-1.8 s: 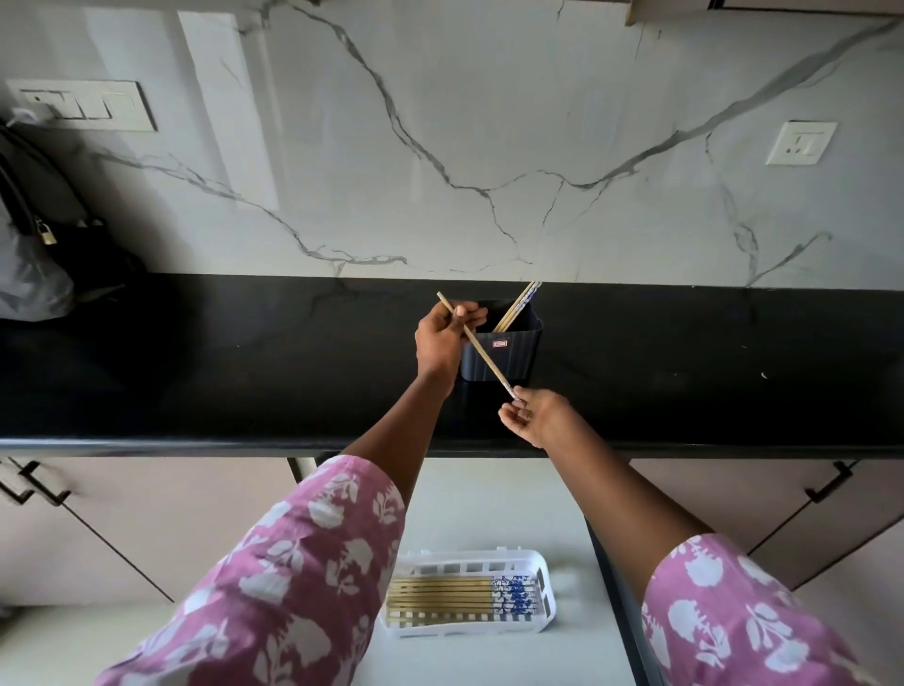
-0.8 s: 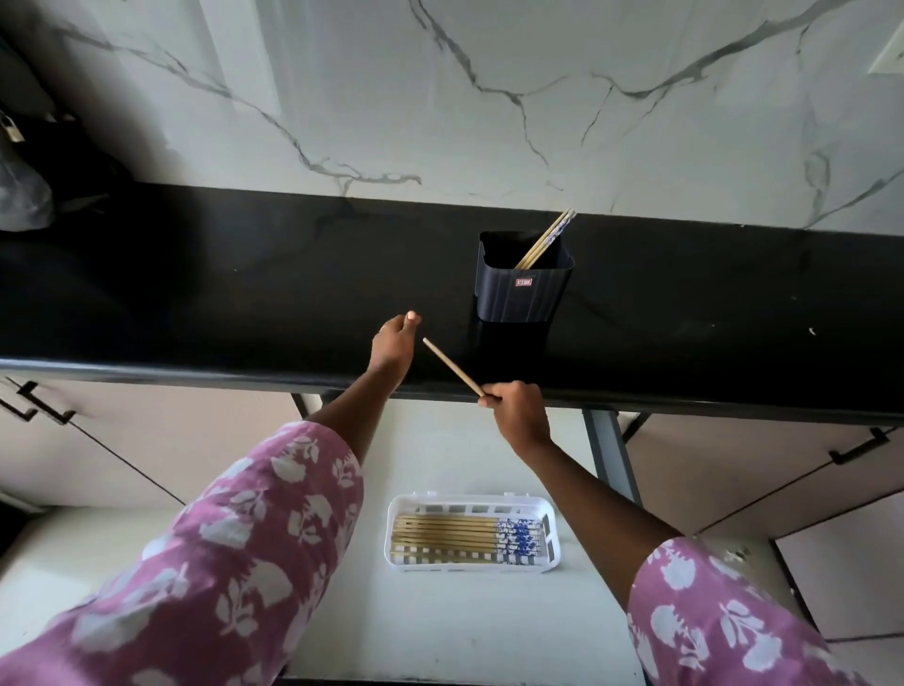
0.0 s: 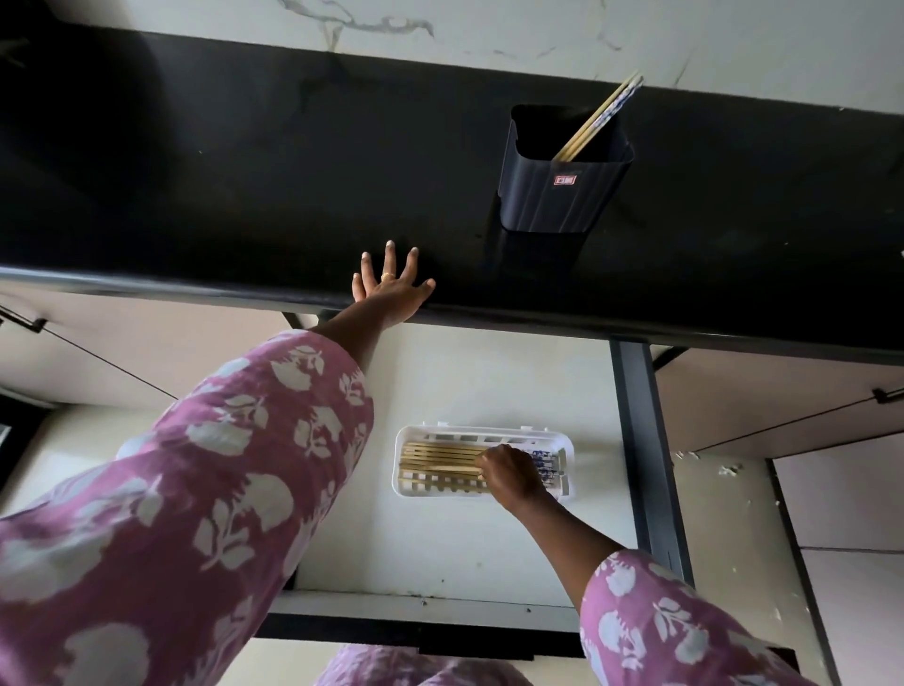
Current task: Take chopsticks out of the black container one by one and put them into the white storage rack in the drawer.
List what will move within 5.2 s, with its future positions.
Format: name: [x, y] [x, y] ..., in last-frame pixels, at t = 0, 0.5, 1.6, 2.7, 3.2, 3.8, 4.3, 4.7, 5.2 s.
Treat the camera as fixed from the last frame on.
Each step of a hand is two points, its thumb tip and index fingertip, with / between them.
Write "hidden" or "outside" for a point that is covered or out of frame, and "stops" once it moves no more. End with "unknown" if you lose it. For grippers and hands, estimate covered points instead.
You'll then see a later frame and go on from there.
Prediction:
wooden chopstick with blue-patterned end: hidden hidden hidden hidden [589, 127] [603, 105] [707, 13] [674, 114] [592, 188]
left hand: [431, 283]/[413, 251] [431, 281]/[414, 250] [432, 280]/[416, 257] [429, 278]/[416, 255] [429, 277]/[416, 254] [429, 277]/[416, 254] [428, 281]/[413, 248] [492, 196]/[473, 184] [539, 123]/[549, 112]
right hand: [492, 469]/[495, 478] [471, 460]/[468, 462] [526, 344]/[513, 350] [614, 105]/[626, 102] [610, 91]/[617, 91] [597, 105]/[600, 100] [718, 0]/outside [695, 110]/[716, 107] [629, 219]/[629, 221]

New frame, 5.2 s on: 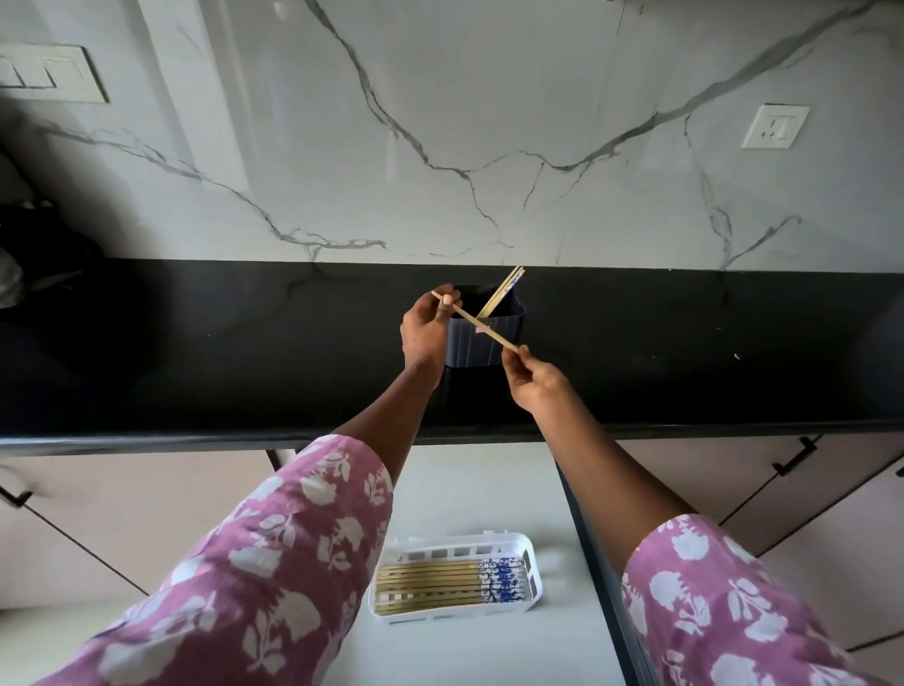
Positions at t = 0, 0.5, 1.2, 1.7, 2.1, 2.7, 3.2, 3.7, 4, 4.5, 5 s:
wooden chopstick with blue-patterned end: [489, 331] [468, 357] [445, 426] [439, 546] [437, 576] [437, 571] hidden hidden hidden hidden hidden
wooden chopstick with blue-patterned end: hidden hidden hidden hidden hidden hidden hidden hidden hidden [493, 300] [511, 262]
left hand: [448, 299]/[454, 293] [436, 319]/[447, 316] [387, 364]/[388, 372] [397, 409]/[370, 386] stops
right hand: [518, 347]/[516, 348] [484, 365]/[490, 363] [454, 432]/[448, 426] [454, 541]/[445, 549] [438, 567]/[449, 579] [443, 565]/[449, 580] [464, 429]/[455, 437] [509, 287]/[506, 286] [489, 297]/[499, 296] [498, 296]/[501, 295] [519, 254]/[526, 251]

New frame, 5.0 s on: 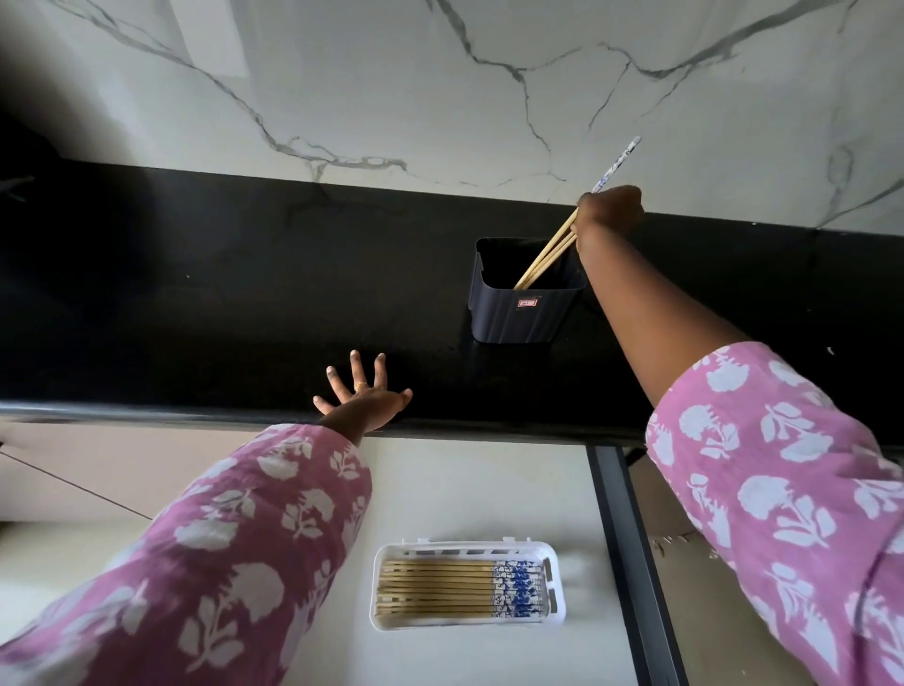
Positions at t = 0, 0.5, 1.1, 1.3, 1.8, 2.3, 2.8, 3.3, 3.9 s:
wooden chopstick with blue-patterned end: [576, 215] [616, 209] [544, 324] [539, 349] [512, 380] [481, 388] [470, 472] [463, 556] [450, 588]
left hand: [410, 390]/[382, 358] [407, 397]/[379, 361] [528, 308]/[518, 273] [531, 312]/[531, 289] [509, 333]/[522, 333] [469, 341]/[476, 345] [413, 368]/[386, 353] [425, 401]/[388, 362] [428, 402]/[390, 360]
right hand: [589, 206]/[598, 200] [632, 196]/[628, 199] [576, 333]/[580, 339] [563, 362]/[565, 368] [539, 383]/[549, 370] [492, 402]/[485, 389] [482, 482]/[475, 482] [476, 560]/[480, 570] [453, 570]/[455, 582]

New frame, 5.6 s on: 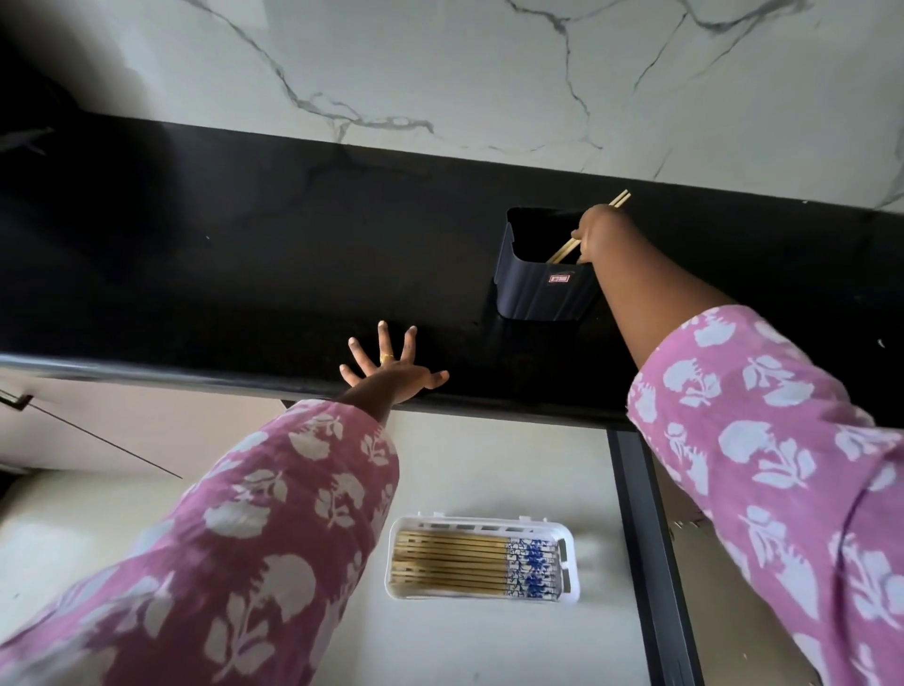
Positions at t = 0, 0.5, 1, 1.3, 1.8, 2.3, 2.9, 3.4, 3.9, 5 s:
wooden chopstick with blue-patterned end: hidden hidden [621, 188] [660, 136] [564, 298] [461, 515] [463, 555] [468, 552] hidden hidden

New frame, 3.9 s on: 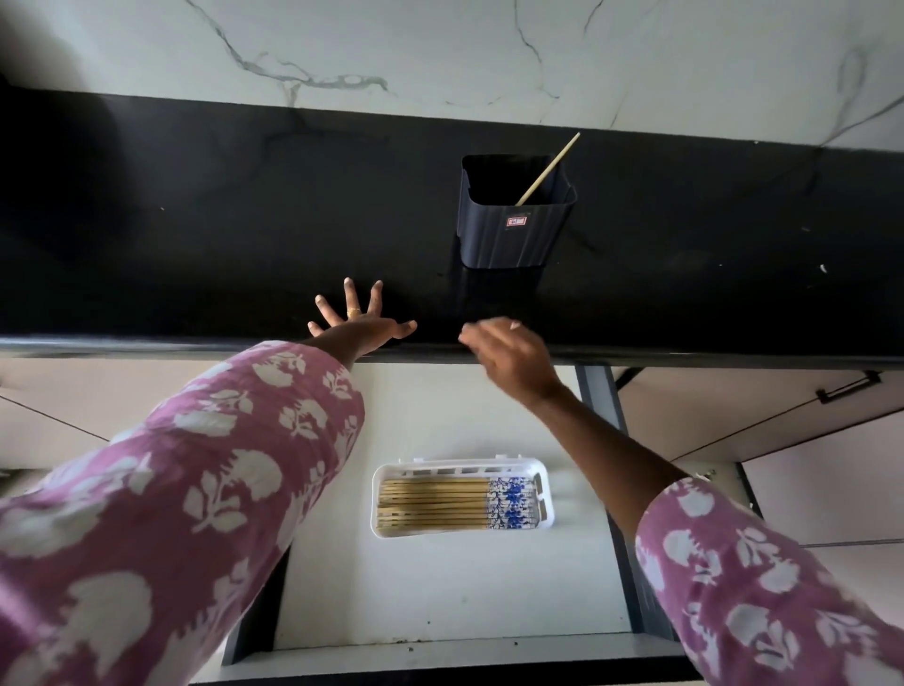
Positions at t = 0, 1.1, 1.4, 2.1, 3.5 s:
wooden chopstick with blue-patterned end: [540, 180] [529, 181] [527, 181] [577, 76] [438, 489]

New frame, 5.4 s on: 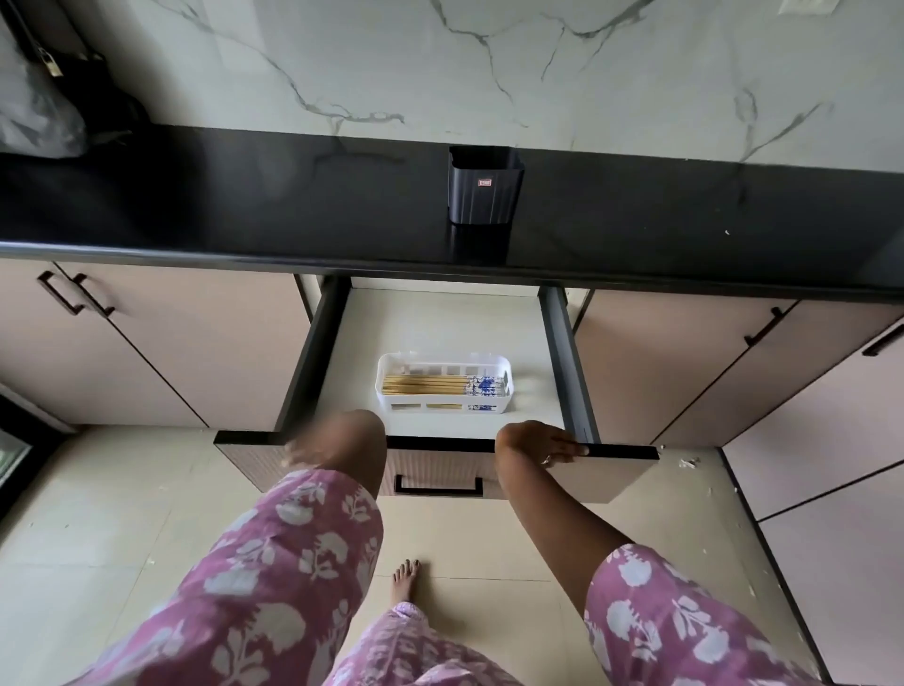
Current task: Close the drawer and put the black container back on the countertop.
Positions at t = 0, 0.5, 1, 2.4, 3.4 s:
black ribbed plastic container: [484, 185] [484, 185] [484, 185] [484, 185] [463, 182]
kitchen drawer with black handle: hidden hidden [441, 318] [455, 294] [455, 294]

